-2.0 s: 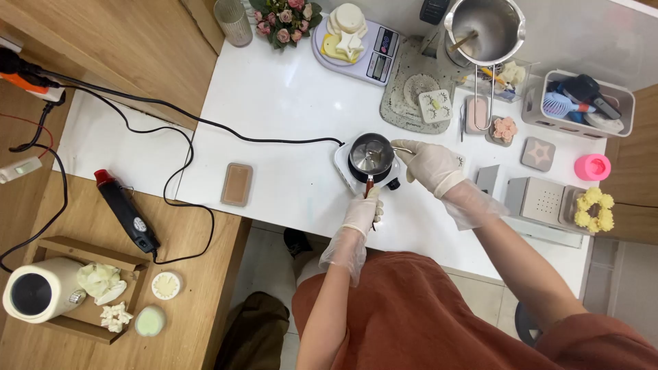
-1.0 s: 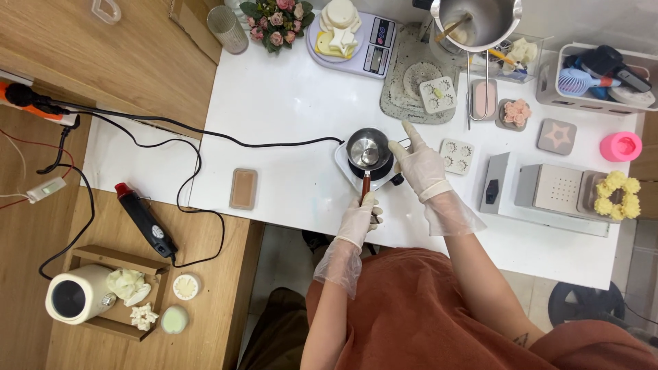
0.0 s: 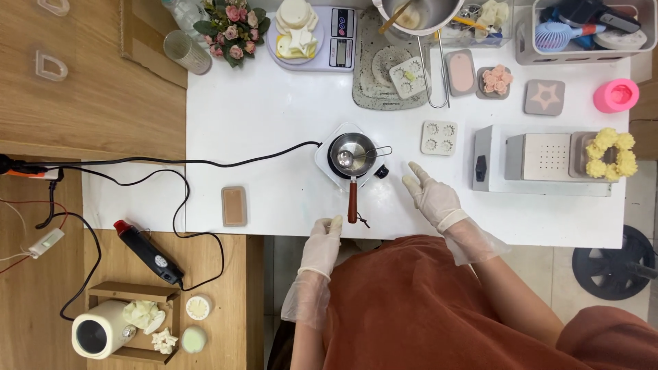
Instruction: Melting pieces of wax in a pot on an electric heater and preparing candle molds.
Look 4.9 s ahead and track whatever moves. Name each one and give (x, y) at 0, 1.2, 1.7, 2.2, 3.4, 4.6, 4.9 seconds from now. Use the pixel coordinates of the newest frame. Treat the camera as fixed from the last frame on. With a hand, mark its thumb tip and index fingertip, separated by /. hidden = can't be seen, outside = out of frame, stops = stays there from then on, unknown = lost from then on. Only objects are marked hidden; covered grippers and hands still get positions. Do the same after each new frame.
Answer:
left hand: (339, 218)/(332, 222) (535, 146)/(476, 136) (503, 184)/(427, 108) (307, 180)/(301, 186) (305, 158)/(319, 172) (339, 172)/(340, 193) (340, 180)/(342, 186)
right hand: (406, 180)/(414, 163) (458, 184)/(449, 169) (469, 186)/(456, 180) (416, 169)/(426, 155) outside (368, 153)/(380, 166) (370, 154)/(380, 155)

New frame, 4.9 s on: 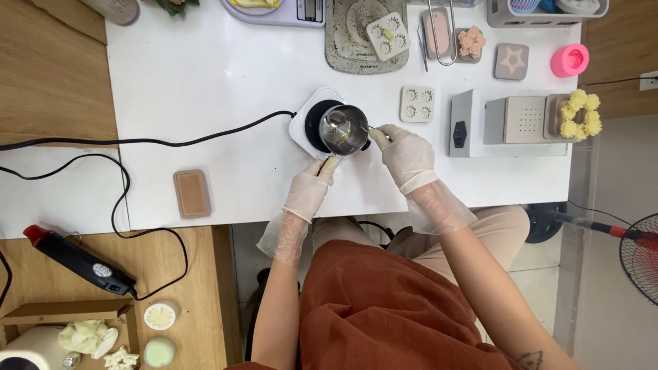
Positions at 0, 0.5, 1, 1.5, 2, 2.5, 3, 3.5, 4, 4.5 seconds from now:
small steel pot with wooden handle: (343, 131) (336, 130) (330, 126) (330, 124) (329, 121) (327, 120) stops
left hand: (334, 166)/(333, 171) (332, 166)/(327, 163) (330, 162)/(323, 163) (332, 160)/(324, 161) (330, 156)/(326, 159) (328, 152)/(328, 161) (322, 151)/(323, 173) (320, 148)/(323, 171) stops
right hand: (371, 133)/(378, 134) (374, 135)/(373, 129) (370, 147)/(370, 136) (362, 145)/(359, 149) (371, 141)/(369, 127) (372, 147)/(369, 133) (371, 147)/(367, 132) (372, 146)/(367, 132) (371, 151)/(368, 137) (369, 155)/(367, 138)

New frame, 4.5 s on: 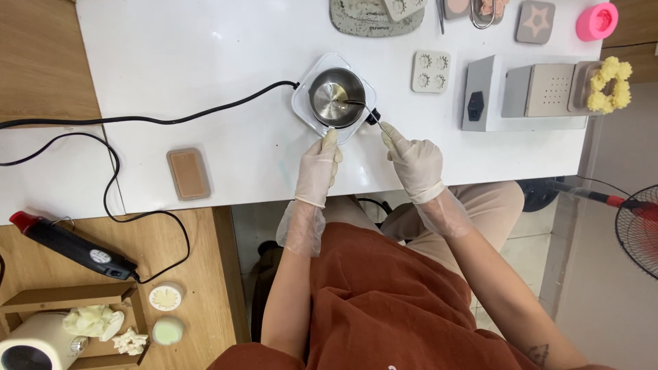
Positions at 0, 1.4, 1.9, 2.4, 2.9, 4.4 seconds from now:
small steel pot with wooden handle: (337, 99) (336, 89) (300, 100) (281, 158) (207, 229) (170, 197)
metal spoon with wire handle: (363, 107) (367, 86) (336, 99) (323, 136) (238, 211) (183, 183)
left hand: (334, 132)/(337, 158) (335, 133)/(329, 130) (305, 149)/(296, 152) (305, 201)/(313, 200) (242, 247)/(261, 248) (205, 227)/(201, 229)
right hand: (384, 141)/(382, 124) (386, 123)/(386, 107) (359, 134)/(360, 121) (359, 149)/(347, 149) (269, 212)/(266, 206) (200, 184)/(206, 182)

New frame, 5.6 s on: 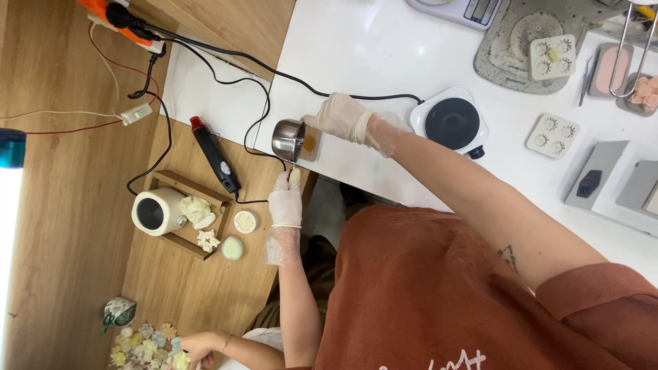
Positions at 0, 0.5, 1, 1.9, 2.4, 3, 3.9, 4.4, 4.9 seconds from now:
right hand: (322, 118)/(311, 116) (321, 117)/(304, 116) (327, 120)/(318, 118) (322, 123)/(310, 118) (322, 126)/(313, 120) (330, 130)/(316, 123) (332, 139)/(319, 131) (335, 142)/(324, 135) (332, 127)/(314, 116)

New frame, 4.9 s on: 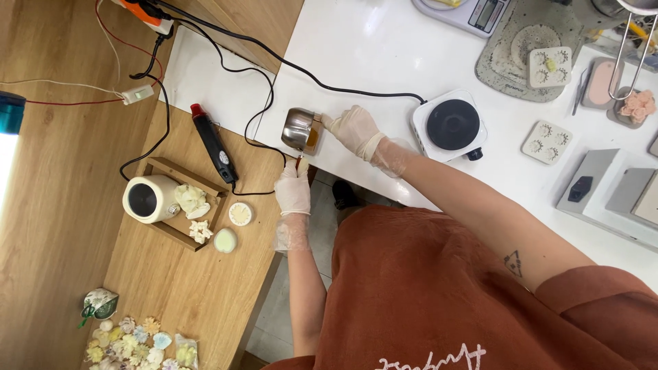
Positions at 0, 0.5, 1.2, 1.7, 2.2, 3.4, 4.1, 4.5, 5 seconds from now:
small steel pot with wooden handle: (299, 129) (301, 132) (302, 132) (304, 133) (303, 129) (288, 130) (283, 129) (336, 135) (454, 133)
metal spoon with wire handle: (316, 119) (318, 126) (321, 121) (321, 120) (321, 121) (317, 132) (313, 129) (332, 143) (459, 141)
left hand: (306, 163)/(300, 163) (306, 165)/(300, 165) (305, 167)/(300, 166) (305, 171)/(299, 165) (304, 165)/(299, 159) (298, 164)/(297, 163) (294, 158)/(299, 167) (329, 164)/(343, 183) (432, 158)/(444, 180)
right hand: (341, 124)/(324, 112) (345, 126)/(325, 115) (344, 121)/(332, 111) (347, 122)/(333, 111) (349, 125)/(338, 118) (348, 140)/(347, 139) (330, 139)/(334, 137) (353, 144)/(345, 163) (488, 181)/(453, 198)

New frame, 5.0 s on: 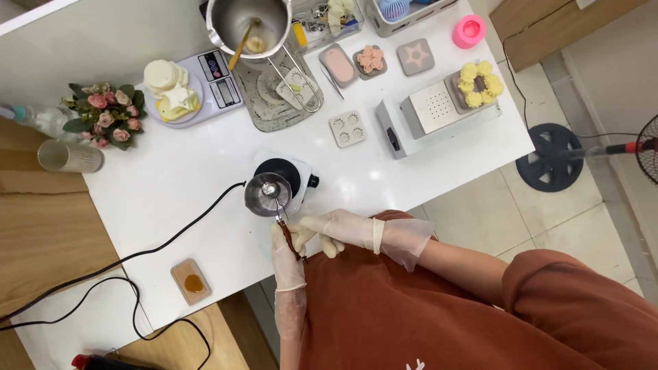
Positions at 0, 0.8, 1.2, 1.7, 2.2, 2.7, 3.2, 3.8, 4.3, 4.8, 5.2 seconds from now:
small steel pot with wooden handle: (268, 195) (286, 178) (289, 177) (277, 183) stops
white star-shaped wax piece: (178, 97) (178, 97) (178, 97) (178, 97) (178, 97) (178, 92) (180, 89) (170, 73) (168, 74) (162, 77) (162, 77)
left hand: (272, 224)/(297, 228) (293, 203)/(313, 200) (295, 213)/(314, 206) (246, 223)/(265, 220) (185, 148)/(162, 155) (185, 108)/(174, 81) (188, 100)/(186, 82) (168, 81)/(123, 42) (172, 74)/(119, 50) (204, 107)/(153, 91) (198, 106)/(159, 98)
right hand: (304, 222)/(301, 248) (378, 179)/(369, 201) (357, 174)/(351, 194) (317, 193)/(322, 198) (325, 187)/(329, 192) (337, 186)/(342, 192) (345, 185)/(349, 194) (351, 184)/(356, 193) (358, 183)/(363, 194) (359, 191)/(361, 199) (356, 194)/(363, 203)

